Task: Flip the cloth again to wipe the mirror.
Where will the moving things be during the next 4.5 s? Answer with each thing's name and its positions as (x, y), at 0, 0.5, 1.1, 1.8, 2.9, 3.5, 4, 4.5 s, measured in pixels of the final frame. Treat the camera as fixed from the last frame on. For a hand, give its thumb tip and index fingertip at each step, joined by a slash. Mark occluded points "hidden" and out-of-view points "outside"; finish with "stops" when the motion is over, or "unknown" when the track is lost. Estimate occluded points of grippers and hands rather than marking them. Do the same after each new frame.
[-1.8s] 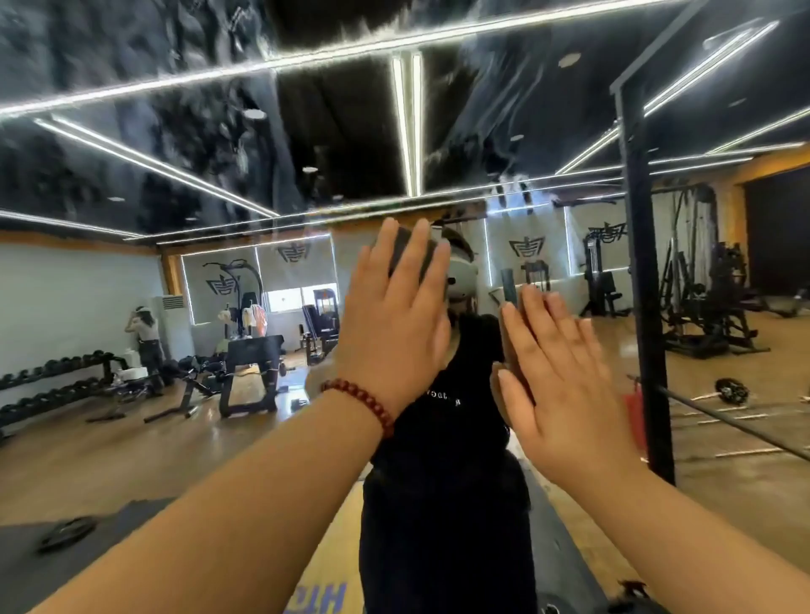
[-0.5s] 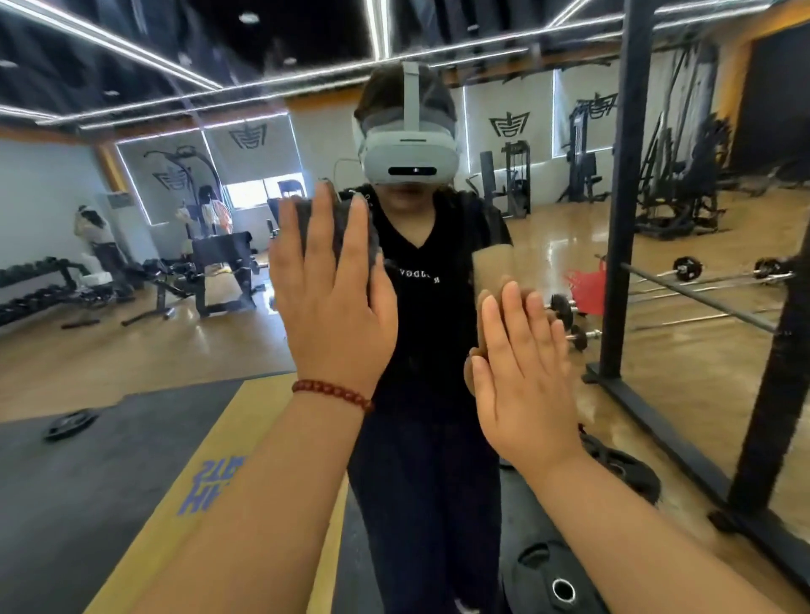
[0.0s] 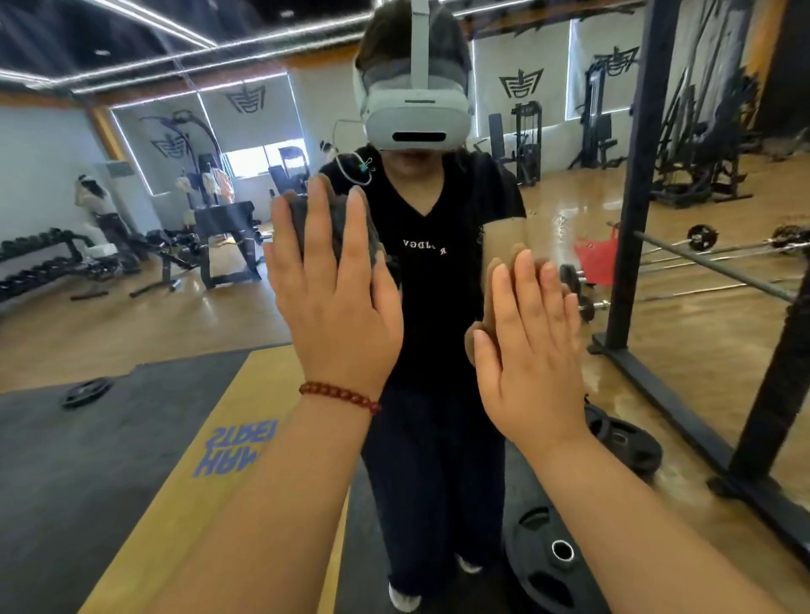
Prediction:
gray and yellow cloth: (329, 234) (375, 306) (416, 381) (424, 465) (437, 572) (440, 598) (430, 600) (446, 599)
left hand: (362, 251)/(340, 192) (407, 327)/(395, 274) (441, 406)/(451, 363) (442, 491)/(460, 451) (450, 589)/(465, 569) (454, 612)/(463, 594) (443, 610)/(448, 591) (460, 610)/(464, 591)
right hand: (486, 323)/(515, 257) (482, 377)/(508, 317) (476, 416)/(498, 363) (482, 471)/(510, 421) (479, 592)/(499, 567) outside/(504, 600) outside/(500, 610) outside

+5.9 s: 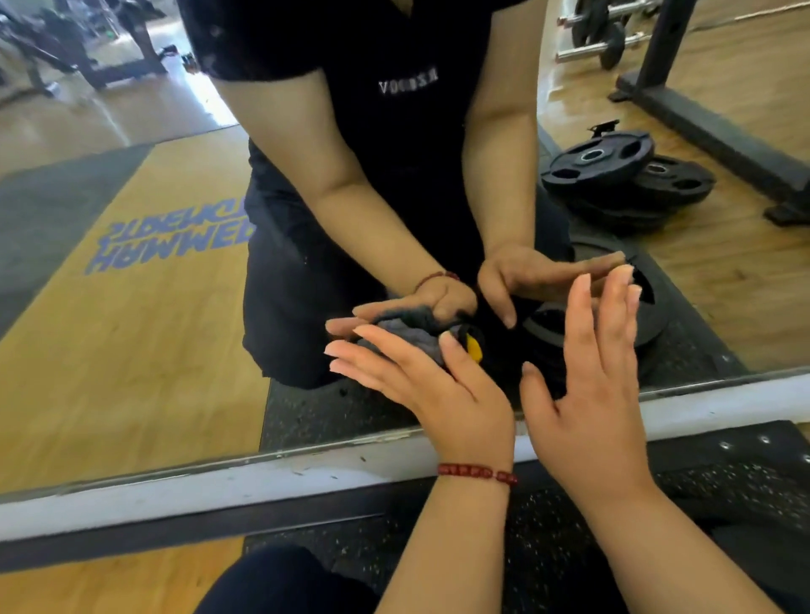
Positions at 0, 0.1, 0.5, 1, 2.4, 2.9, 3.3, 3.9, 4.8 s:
gray and yellow cloth: (415, 339) (413, 350) (433, 342) (461, 330) (515, 241) (641, 275) (616, 312) (602, 325) (602, 367)
left hand: (445, 327)/(367, 316) (439, 344)/(365, 331) unknown
right hand: (526, 360)/(585, 272) (521, 366)/(582, 279) (524, 370)/(574, 284) (553, 359)/(589, 281) (487, 233)/(576, 169) (657, 264)/(728, 268) (626, 305)/(701, 312) (614, 321)/(672, 328) (618, 365)/(656, 382)

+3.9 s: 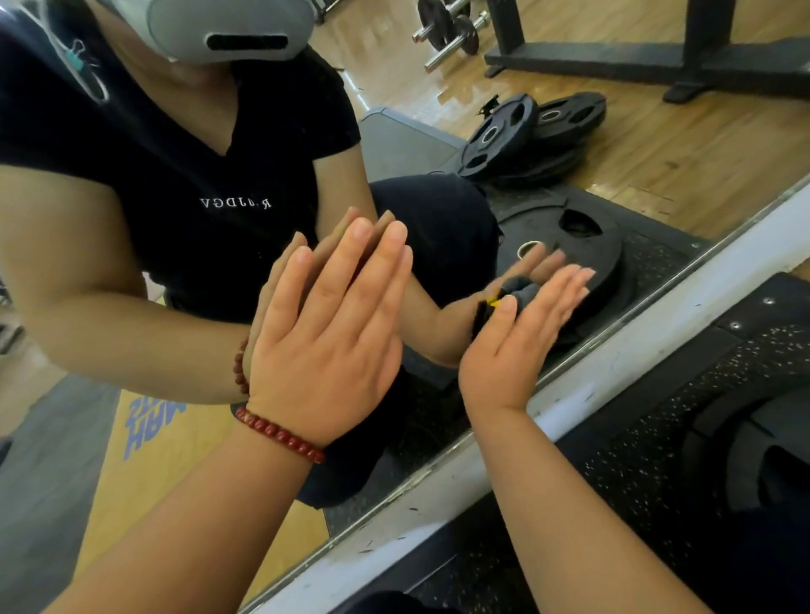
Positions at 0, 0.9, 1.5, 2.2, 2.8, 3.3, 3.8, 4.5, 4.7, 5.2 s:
gray and yellow cloth: (513, 301) (549, 329) (539, 321) (462, 237) (424, 168) (411, 100) outside hidden hidden hidden
left hand: (381, 303)/(392, 230) (394, 317)/(407, 247) (393, 320)/(410, 253) (318, 288)/(313, 202) (324, 283)/(309, 195) (242, 217)/(147, 86) (190, 180)/(66, 4) outside unknown
right hand: (515, 296)/(571, 274) (557, 321)/(602, 317) (553, 313)/(598, 304) (448, 210)/(515, 155) (365, 187)/(368, 66) (356, 212)/(271, 141) (253, 54)/outside unknown

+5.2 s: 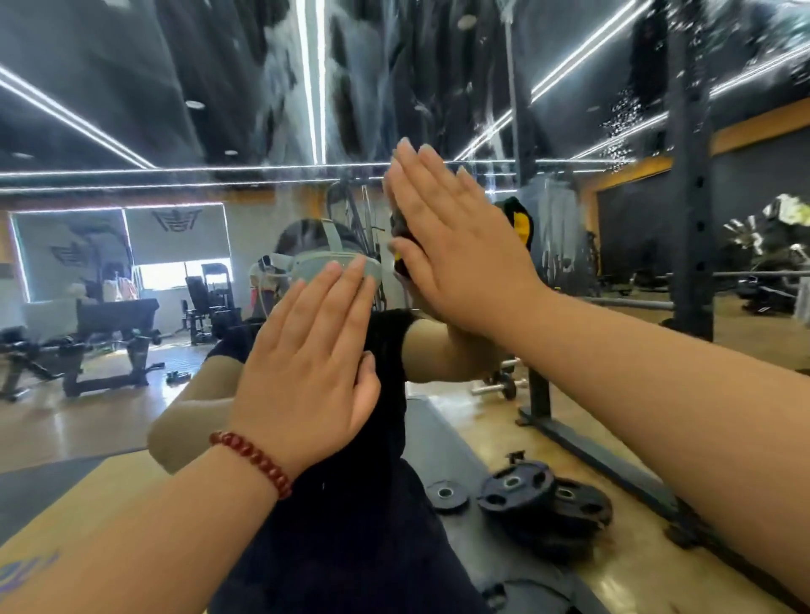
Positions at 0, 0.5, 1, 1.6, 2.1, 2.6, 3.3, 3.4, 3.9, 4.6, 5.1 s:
gray and yellow cloth: (468, 230) (476, 165) (468, 140) (454, 107) (437, 26) outside outside outside outside outside outside
left hand: (366, 345)/(357, 272) (362, 269)/(344, 188) (353, 142)/(330, 64) (333, 111)/(326, 56) (322, 14)/outside outside outside outside outside outside outside
right hand: (398, 232)/(402, 160) (409, 159)/(415, 83) (395, 159)/(384, 90) (386, 150)/(361, 88) (362, 49)/outside outside outside outside outside outside outside

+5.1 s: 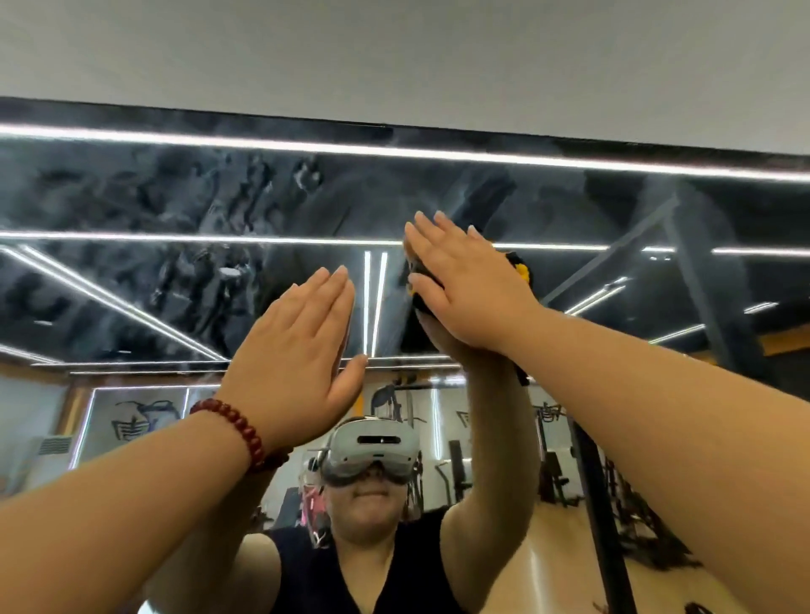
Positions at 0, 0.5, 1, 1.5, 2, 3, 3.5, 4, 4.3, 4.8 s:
gray and yellow cloth: (472, 279) (462, 280) (436, 261) (441, 223) (473, 186) (516, 175) (526, 175) (522, 179) (566, 193) (556, 227)
left hand: (364, 353)/(341, 288) (369, 300)/(352, 237) (372, 224)/(364, 169) (360, 225)/(374, 163) (396, 197)/(387, 137) (409, 212)/(415, 151) (461, 203)/(433, 170) (463, 204)/(449, 157) (464, 214)/(452, 179) (463, 255)/(462, 191)
right hand: (412, 271)/(407, 218) (395, 281)/(390, 235) (385, 273)/(367, 220) (402, 227)/(377, 187) (436, 178)/(416, 142) (481, 153)/(479, 119) (484, 158)/(478, 124) (480, 157)/(473, 123) (531, 172)/(528, 139) (515, 216)/(508, 177)

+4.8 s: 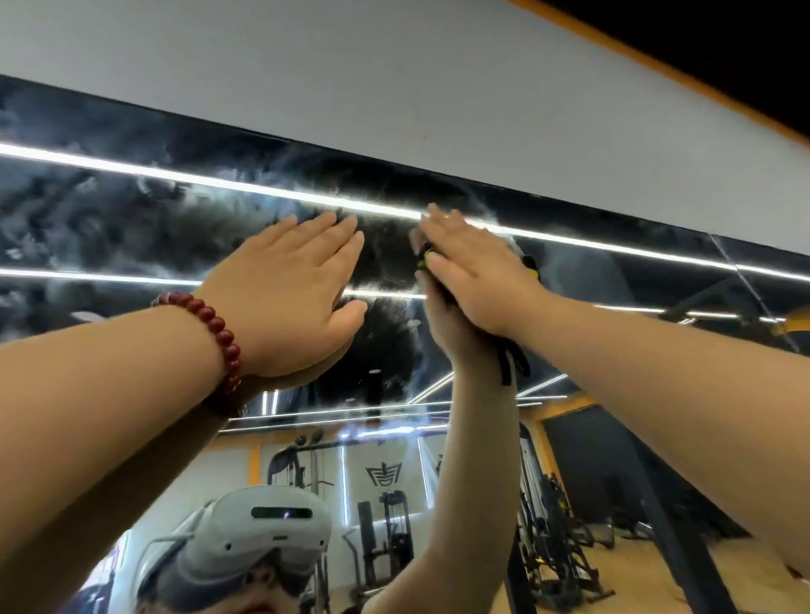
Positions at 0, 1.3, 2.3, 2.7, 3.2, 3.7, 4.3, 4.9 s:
gray and yellow cloth: (475, 271) (514, 373) (509, 478) (519, 513) (531, 533) (535, 521) (563, 547) outside
left hand: (370, 296)/(370, 220) (432, 412)/(419, 311) (397, 483)/(377, 400) (389, 537)/(379, 443) (376, 577)/(364, 474) (358, 610)/(332, 502) outside outside
right hand: (431, 255)/(422, 213) (463, 373)/(437, 318) (472, 574)/(404, 503) (465, 613)/(402, 526) (482, 601)/(421, 514) (493, 588)/(421, 508) (501, 603)/(463, 491) outside

